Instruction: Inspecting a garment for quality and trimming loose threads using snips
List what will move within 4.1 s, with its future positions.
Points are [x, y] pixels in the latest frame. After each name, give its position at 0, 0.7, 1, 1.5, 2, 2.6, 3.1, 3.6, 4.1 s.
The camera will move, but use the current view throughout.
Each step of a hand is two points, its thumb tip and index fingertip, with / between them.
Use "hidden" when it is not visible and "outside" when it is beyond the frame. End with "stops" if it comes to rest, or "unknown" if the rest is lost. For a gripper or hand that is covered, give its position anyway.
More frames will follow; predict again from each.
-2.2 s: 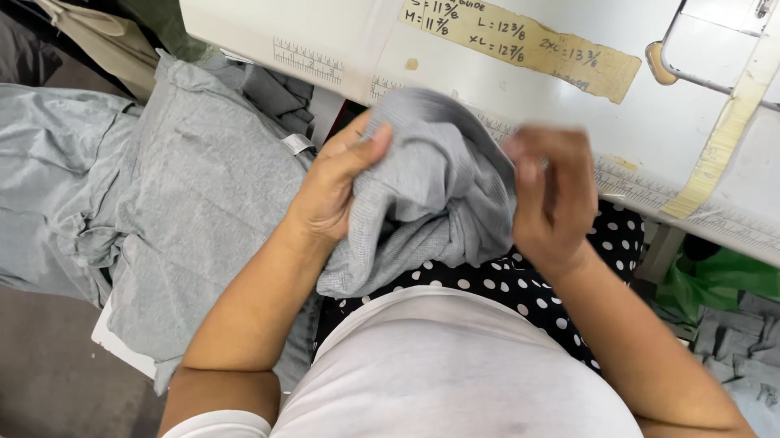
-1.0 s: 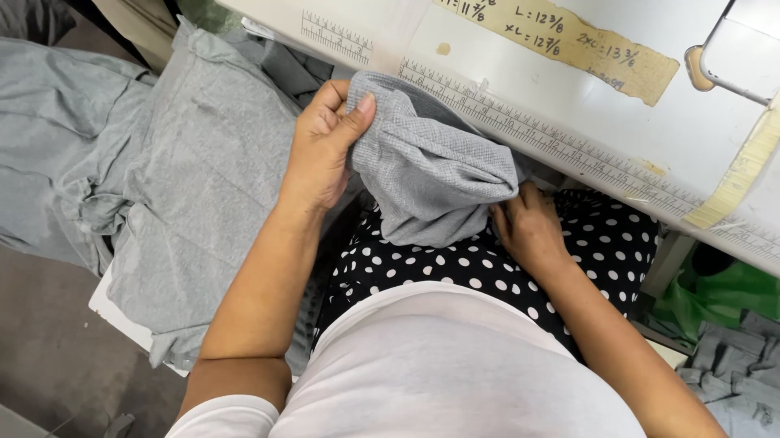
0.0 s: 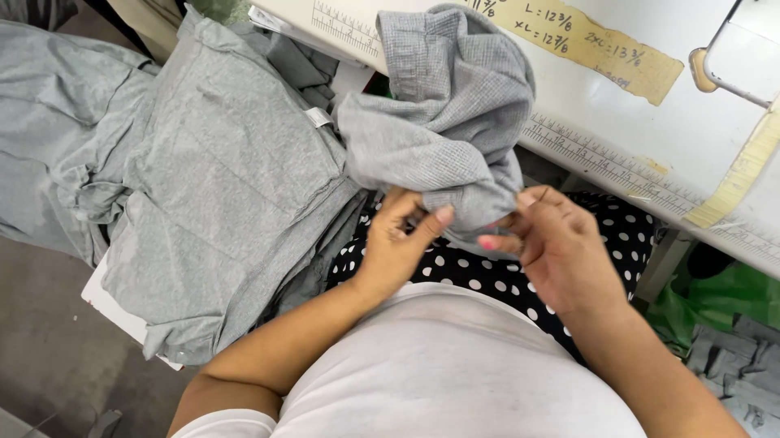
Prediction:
gray waffle-knit shorts: [445, 122] [372, 152] [372, 105] [421, 128] [561, 32] outside [521, 7] [511, 144] [594, 266]
left hand: [451, 211]/[448, 199] [286, 140]/[323, 78] [277, 74]/outside [215, 110]/[266, 20] outside [432, 82]/[437, 45] [426, 87]/[409, 43] [512, 214]/[531, 189] [566, 209]/[586, 219]
right hand: [522, 193]/[510, 203] [460, 225]/[461, 173] [550, 107]/[579, 41] [615, 32]/outside unknown

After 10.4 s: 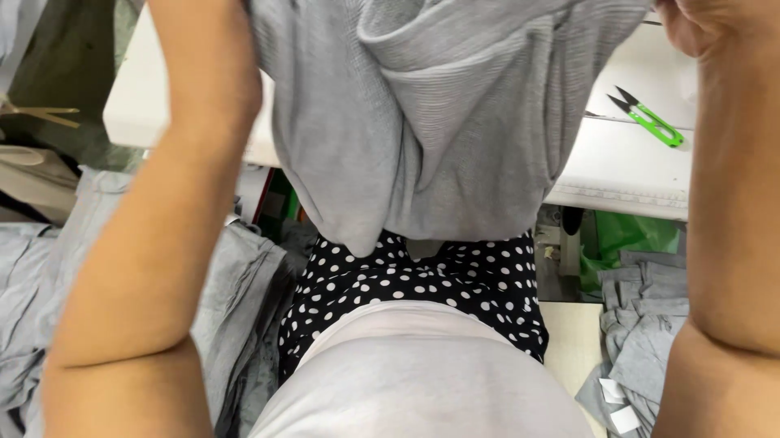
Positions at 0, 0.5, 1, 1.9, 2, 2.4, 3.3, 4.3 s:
gray waffle-knit shorts: [427, 103] [388, 165] [420, 171] [433, 174] [439, 175] [455, 172] [425, 190] [438, 217]
left hand: outside [369, 55]/[331, 63] [351, 47]/[314, 82] [347, 135]/[349, 129] [358, 136]/[359, 129] [422, 129]/[403, 113] [416, 154]/[425, 142] [388, 230]/[394, 222]

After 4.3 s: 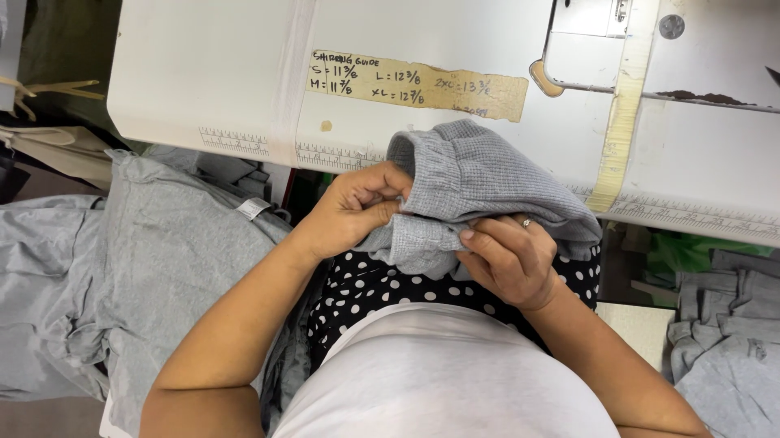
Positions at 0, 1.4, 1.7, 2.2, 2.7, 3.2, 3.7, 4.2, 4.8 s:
gray waffle-knit shorts: [475, 195] [472, 199] [424, 191] [402, 193] [392, 194] [400, 197] [408, 199] [419, 204] [432, 209]
left hand: [409, 208]/[417, 199] [422, 218]/[404, 169] [379, 181]/[349, 137] [346, 205]/[304, 154] [314, 179]/[270, 129] [314, 172]/[275, 124] [329, 169]/[297, 121] [352, 177]/[321, 122] [366, 195]/[341, 154]
right hand: [464, 238]/[465, 232] [458, 242]/[482, 220] [474, 253]/[487, 226] [491, 239]/[520, 209] [503, 234]/[510, 202] [512, 242]/[522, 215] [511, 238]/[524, 218] [523, 246]/[536, 216] [531, 234]/[544, 213]

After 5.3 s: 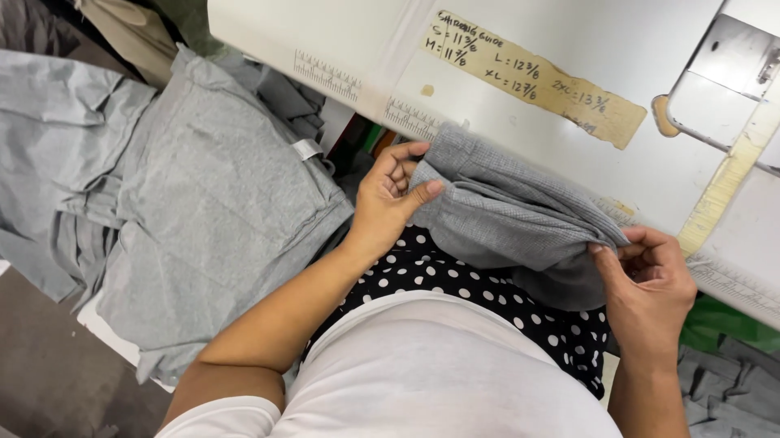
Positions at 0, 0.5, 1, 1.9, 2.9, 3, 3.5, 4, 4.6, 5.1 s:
gray waffle-knit shorts: [518, 217] [517, 214] [520, 216] [519, 216] [523, 218] [523, 219] [525, 221] [520, 211] [534, 203] [528, 207]
left hand: [439, 186]/[425, 147] [436, 207]/[433, 180] [435, 205]/[435, 171] [436, 187]/[438, 164] [450, 172]/[447, 168] [452, 170]/[448, 171] [451, 158]/[462, 153] [420, 137]/[429, 141] [448, 130]/[448, 131] [449, 143]/[449, 146]
right hand: [599, 244]/[625, 232] [598, 248]/[627, 237] [601, 249]/[628, 237] [603, 249]/[629, 237] [608, 246]/[631, 233] [609, 246]/[633, 233] [614, 247]/[631, 234] [621, 242]/[634, 221] [592, 232]/[605, 222] [601, 218]/[629, 202]

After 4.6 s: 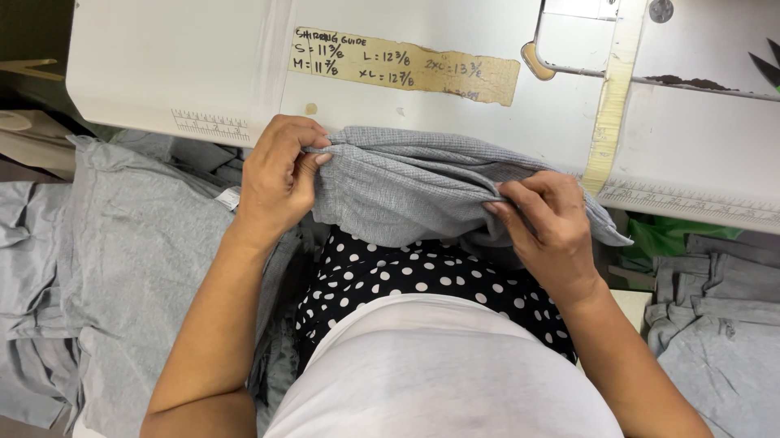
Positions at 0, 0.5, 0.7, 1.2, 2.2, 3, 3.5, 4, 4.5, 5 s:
gray waffle-knit shorts: [433, 189] [429, 194] [431, 192] [450, 216] [463, 204] [464, 213] [465, 210] [463, 212] [437, 198] [438, 192]
left hand: [327, 142]/[326, 144] [331, 155]/[332, 158] [317, 162]/[334, 158] [331, 178]/[337, 169] [395, 219]/[379, 173] [391, 194]/[380, 182] [387, 192]/[381, 185] [384, 182]/[377, 171] [325, 153]/[329, 149] [339, 140]/[346, 138]
right hand: [496, 199]/[503, 187] [502, 183]/[520, 162] [514, 179]/[521, 164] [574, 212]/[577, 196] [569, 204]/[575, 189] [562, 201]/[568, 187] [562, 198]/[570, 185] [560, 201]/[565, 186] [549, 189]/[556, 160] [528, 183]/[525, 171]

